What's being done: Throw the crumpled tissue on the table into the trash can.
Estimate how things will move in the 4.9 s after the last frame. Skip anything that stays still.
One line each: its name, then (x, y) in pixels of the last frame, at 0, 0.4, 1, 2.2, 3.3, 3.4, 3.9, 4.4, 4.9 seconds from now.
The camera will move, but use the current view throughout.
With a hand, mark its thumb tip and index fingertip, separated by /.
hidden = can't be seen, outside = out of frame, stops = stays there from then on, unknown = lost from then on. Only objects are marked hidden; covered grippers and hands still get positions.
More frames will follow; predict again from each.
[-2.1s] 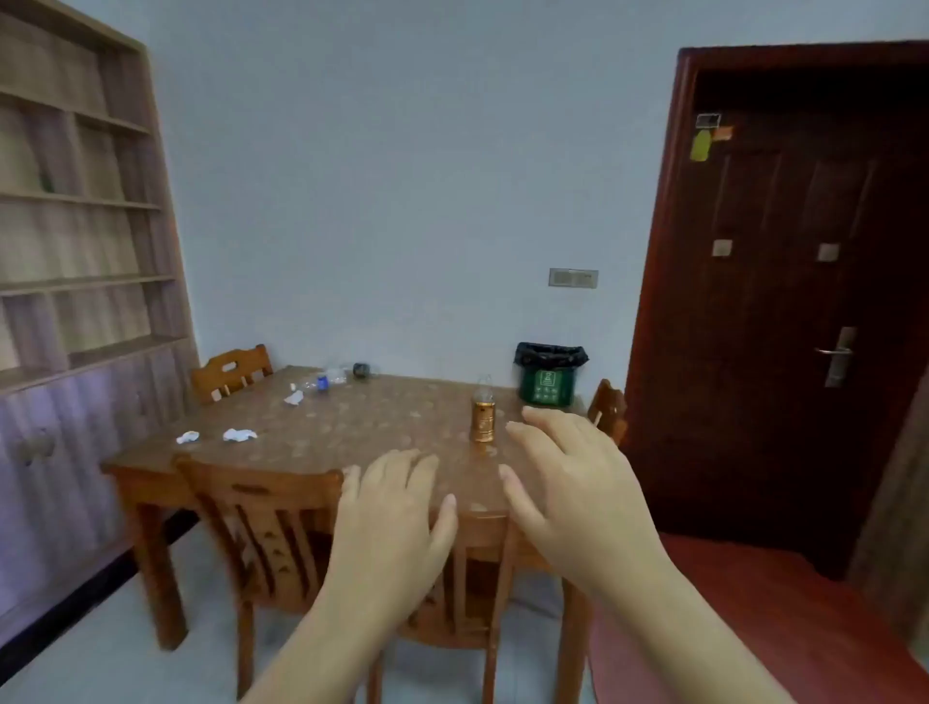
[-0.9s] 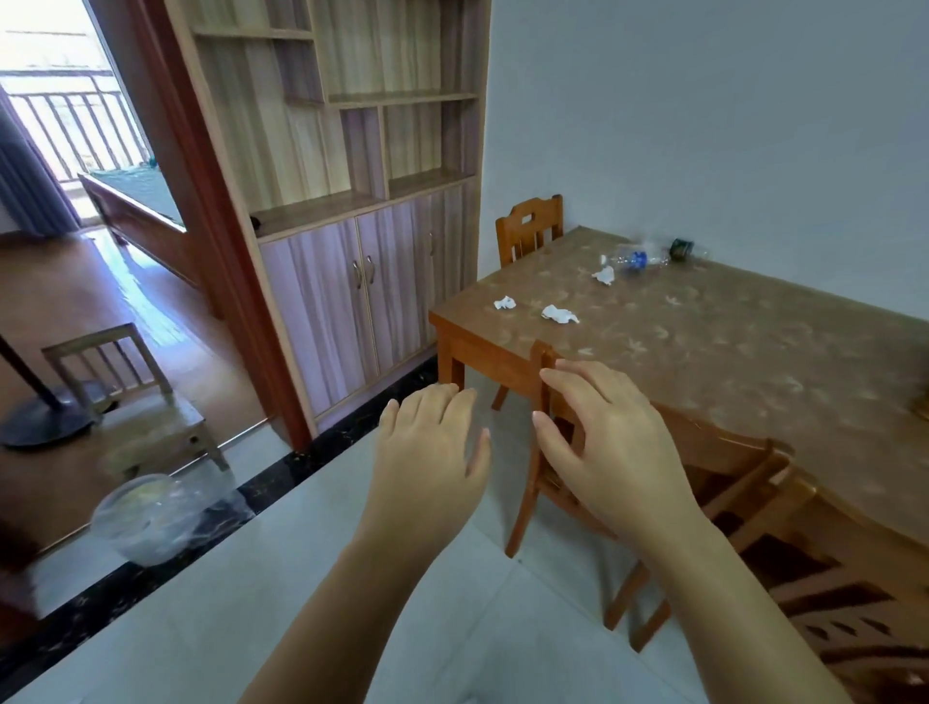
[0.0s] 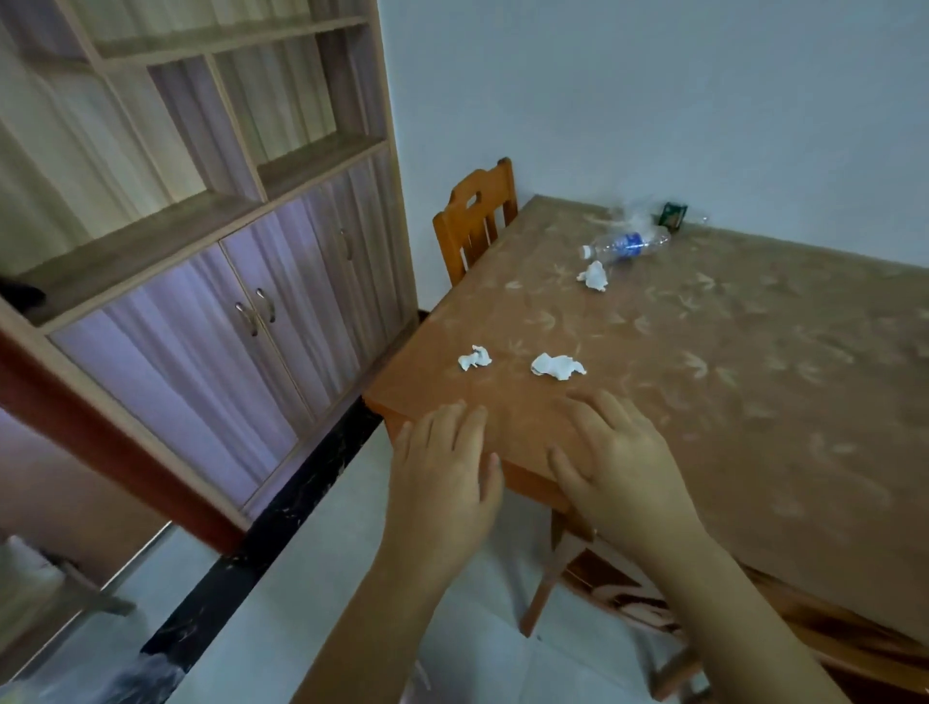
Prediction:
small crumpled white tissue: (475, 359) (475, 359) (475, 359) (478, 380) (506, 321) (526, 331) (888, 656) hidden hidden
crumpled white tissue: (557, 366) (557, 366) (557, 366) (521, 398) (574, 361) (590, 375) outside hidden hidden
left hand: (490, 454)/(477, 418) (454, 343)/(456, 328) (485, 358)/(486, 341) (481, 377)/(482, 377) (517, 317)/(519, 307) (537, 328)/(540, 317) outside unknown
right hand: (555, 441)/(558, 410) (499, 324)/(510, 314) (540, 341)/(549, 331) (521, 402)/(524, 398) (569, 354)/(569, 351) (586, 367)/(588, 361) outside unknown

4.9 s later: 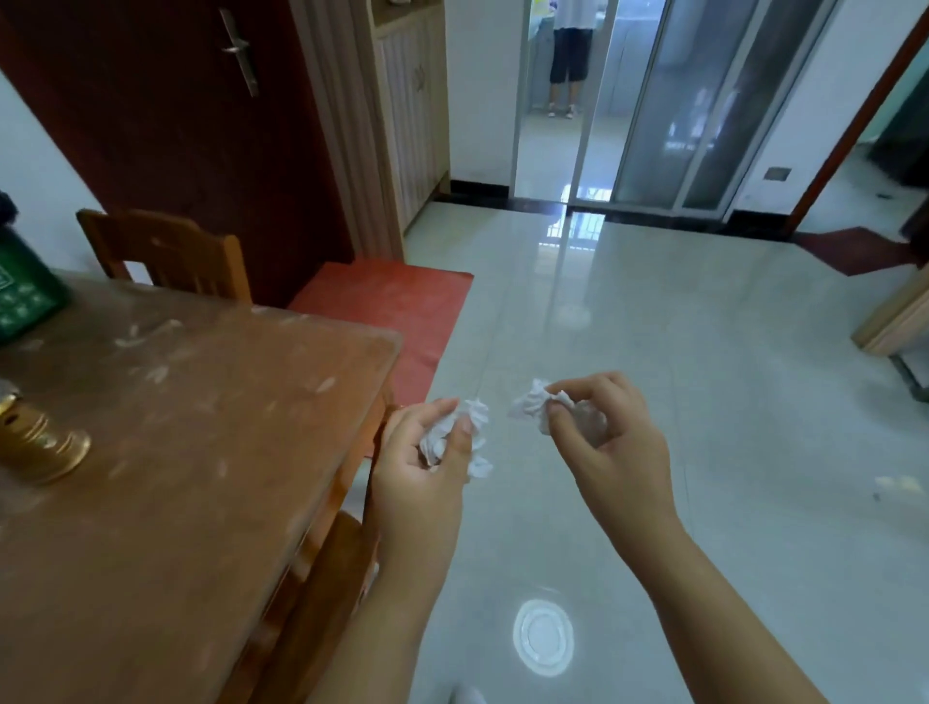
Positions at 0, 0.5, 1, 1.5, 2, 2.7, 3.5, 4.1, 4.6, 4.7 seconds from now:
small crumpled white tissue: (456, 438) (478, 259) (471, 172) (376, 133) (302, 127) (181, 115) (3, 162) outside hidden hidden
crumpled white tissue: (557, 411) (529, 243) (497, 163) (403, 111) (319, 111) (194, 103) (12, 135) outside hidden hidden
left hand: (465, 417)/(465, 399) (484, 245)/(480, 237) (468, 168)/(469, 155) (373, 127)/(369, 119) (296, 120)/(292, 116) (169, 110)/(166, 107) outside outside outside outside
right hand: (551, 407)/(542, 406) (524, 238)/(519, 238) (492, 165)/(493, 160) (402, 113)/(400, 108) (315, 107)/(313, 115) (191, 109)/(189, 103) (7, 134)/(7, 142) outside outside outside

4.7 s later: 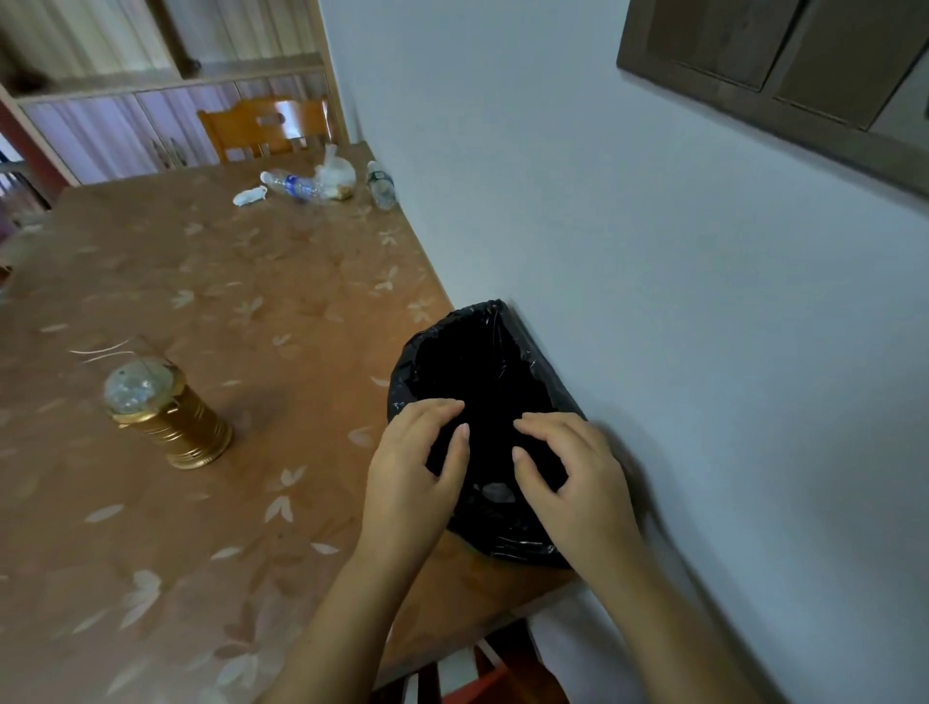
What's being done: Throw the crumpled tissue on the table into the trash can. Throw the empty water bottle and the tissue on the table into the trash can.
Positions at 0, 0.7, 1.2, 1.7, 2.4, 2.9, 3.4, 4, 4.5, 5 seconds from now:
left hand: (467, 422)/(466, 401) (237, 653)/(243, 593) outside unknown
right hand: (518, 444)/(511, 422) (296, 618)/(307, 556) outside unknown

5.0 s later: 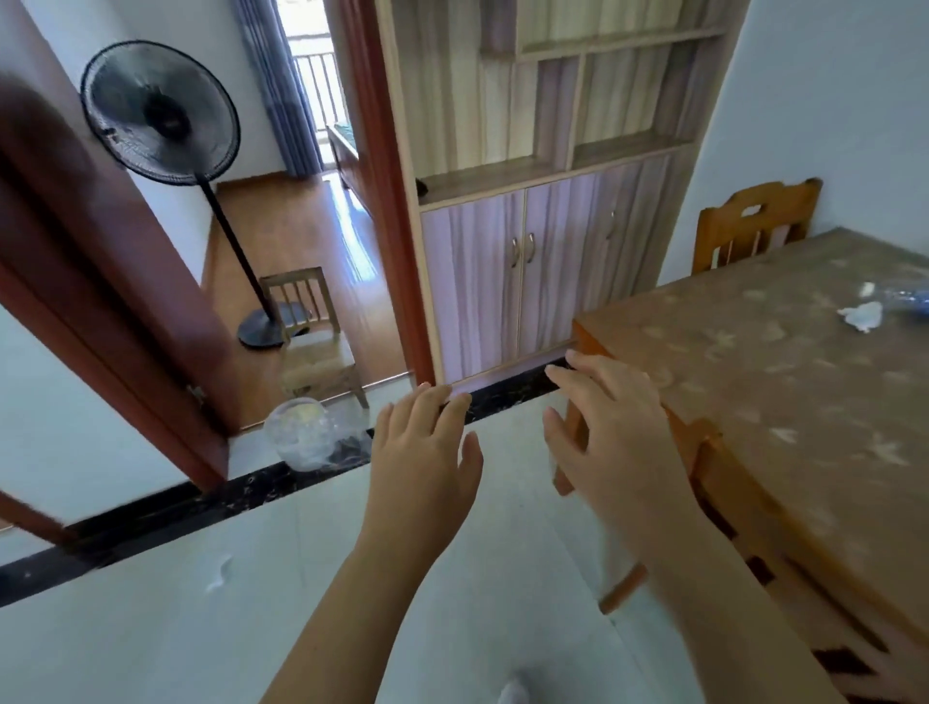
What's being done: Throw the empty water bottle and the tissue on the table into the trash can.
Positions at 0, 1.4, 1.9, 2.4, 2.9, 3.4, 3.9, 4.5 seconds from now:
clear water bottle with blue label: (912, 299) (912, 299) (912, 299) (912, 299) (912, 299) (912, 299) (912, 299) outside
left hand: (464, 437)/(459, 402) (506, 165)/(510, 163) (610, 133)/(618, 129) (703, 148)/(720, 147) (767, 163)/(785, 158) (836, 213)/(857, 210) (848, 278)/(874, 273) (861, 301)/(877, 292)
right hand: (554, 397)/(559, 371) (528, 174)/(536, 166) (632, 153)/(646, 137) (721, 177)/(744, 159) (789, 190)/(816, 179) (841, 249)/(867, 242) (860, 307)/(886, 310) (857, 307)/(873, 320)

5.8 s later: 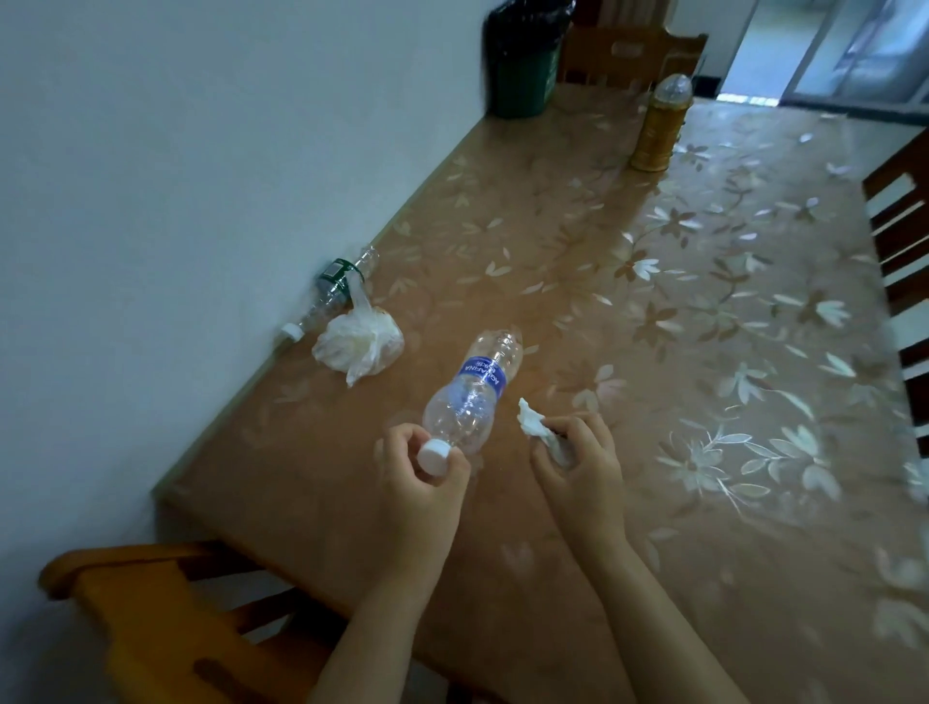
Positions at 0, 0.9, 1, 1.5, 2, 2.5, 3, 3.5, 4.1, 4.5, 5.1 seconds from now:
crumpled white tissue: (543, 431) outside outside outside outside outside outside outside outside outside outside
clear water bottle with blue label: (478, 386) (820, 692) outside outside outside outside outside outside outside outside outside
left hand: (456, 451)/(438, 438) outside outside outside outside outside outside outside outside outside outside
right hand: (538, 444)/(539, 430) outside outside outside outside outside outside outside outside outside outside

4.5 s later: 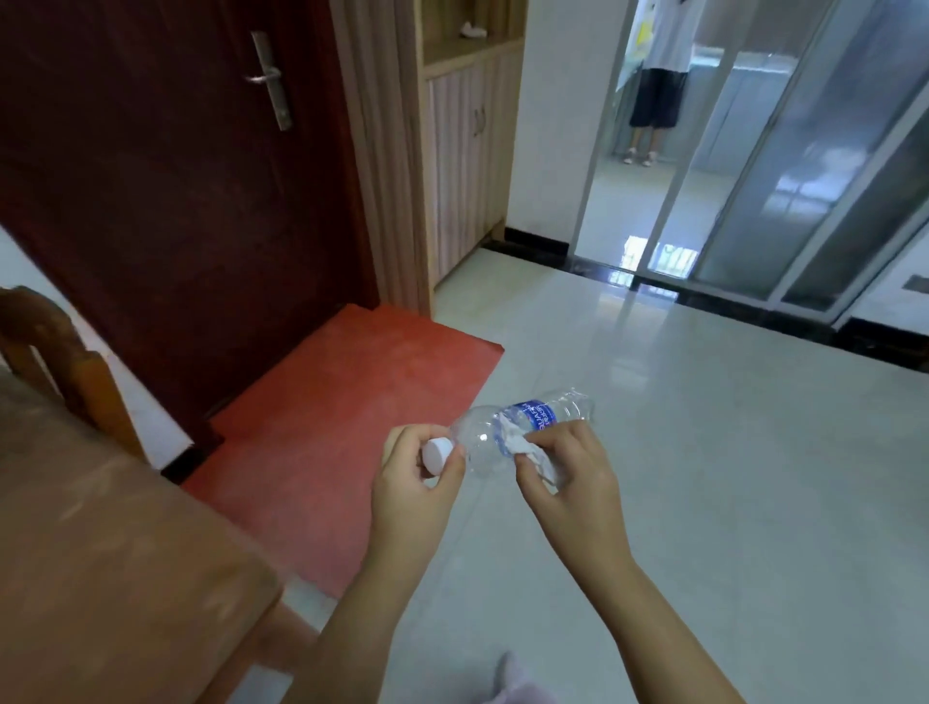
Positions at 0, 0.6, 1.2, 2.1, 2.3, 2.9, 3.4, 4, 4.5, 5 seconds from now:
crumpled white tissue: (530, 451) (396, 261) (229, 205) (68, 166) (4, 173) outside outside outside hidden hidden
clear water bottle with blue label: (515, 430) (384, 276) (231, 249) (23, 220) outside outside outside outside outside hidden
left hand: (461, 448)/(455, 443) (340, 263)/(335, 263) (180, 219)/(172, 217) outside outside outside outside outside outside outside
right hand: (523, 452)/(520, 449) (391, 267)/(390, 262) (225, 207)/(227, 209) (63, 166)/(63, 172) (0, 170)/(1, 181) outside outside outside outside outside

